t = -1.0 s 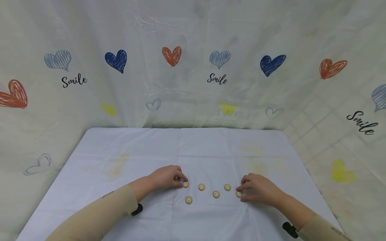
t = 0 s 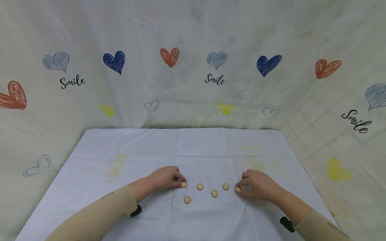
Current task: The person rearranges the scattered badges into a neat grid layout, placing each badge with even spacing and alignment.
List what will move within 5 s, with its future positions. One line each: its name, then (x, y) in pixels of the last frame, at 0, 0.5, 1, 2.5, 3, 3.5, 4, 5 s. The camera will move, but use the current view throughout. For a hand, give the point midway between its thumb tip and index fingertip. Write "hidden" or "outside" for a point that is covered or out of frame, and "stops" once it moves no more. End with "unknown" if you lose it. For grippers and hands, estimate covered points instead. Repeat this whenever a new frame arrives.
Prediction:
round wooden badge: (238, 189) (231, 179) (213, 165) (191, 160) stops
right hand: (243, 191) (237, 182) (218, 167) (196, 161) (206, 162) (223, 179) (234, 185) (231, 188)

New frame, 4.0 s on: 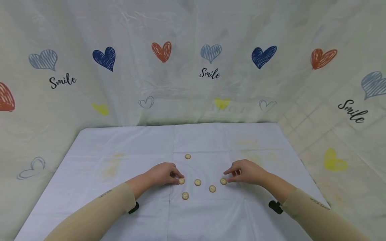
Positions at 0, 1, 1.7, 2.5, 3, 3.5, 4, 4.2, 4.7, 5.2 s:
round wooden badge: (224, 181) (223, 181) (222, 174) (208, 157) (204, 155) stops
right hand: (231, 180) (229, 184) (228, 177) (213, 159) (209, 157) (209, 155) (212, 159) (213, 165) (217, 186) (217, 190)

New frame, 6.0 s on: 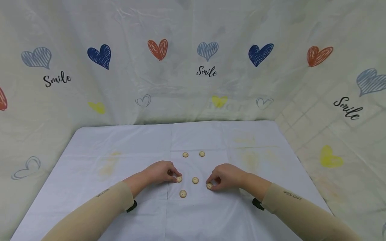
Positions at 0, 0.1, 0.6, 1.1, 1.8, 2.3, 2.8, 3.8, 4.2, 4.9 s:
round wooden badge: (209, 185) (209, 184) (211, 176) (216, 157) (217, 153) stops
right hand: (214, 187) (214, 186) (216, 179) (222, 159) (223, 155) (222, 153) (220, 157) (200, 181) (200, 183) (200, 179)

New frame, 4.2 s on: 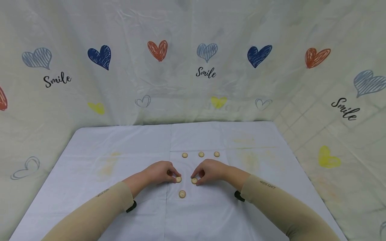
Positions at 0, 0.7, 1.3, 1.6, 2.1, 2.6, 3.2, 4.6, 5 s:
round wooden badge: (194, 181) (195, 177) (212, 166) (220, 163) (219, 162) (219, 162) hidden (220, 162) (220, 162)
right hand: (199, 183) (199, 179) (218, 169) (225, 165) (225, 164) (224, 162) (212, 175) (187, 196) (188, 197)

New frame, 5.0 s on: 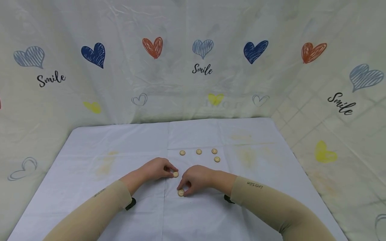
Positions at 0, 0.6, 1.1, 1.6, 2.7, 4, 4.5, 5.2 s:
round wooden badge: (181, 193) (182, 192) (192, 173) (201, 159) stops
round wooden badge: (176, 174) (176, 174) (175, 174) (176, 174) (176, 175) (175, 175) (176, 170) (181, 162)
left hand: (181, 175) (181, 175) (181, 176) (180, 176) (180, 177) (180, 177) (182, 171) (186, 163)
right hand: (186, 195) (187, 193) (197, 175) (206, 161) (206, 160) (221, 160) stops

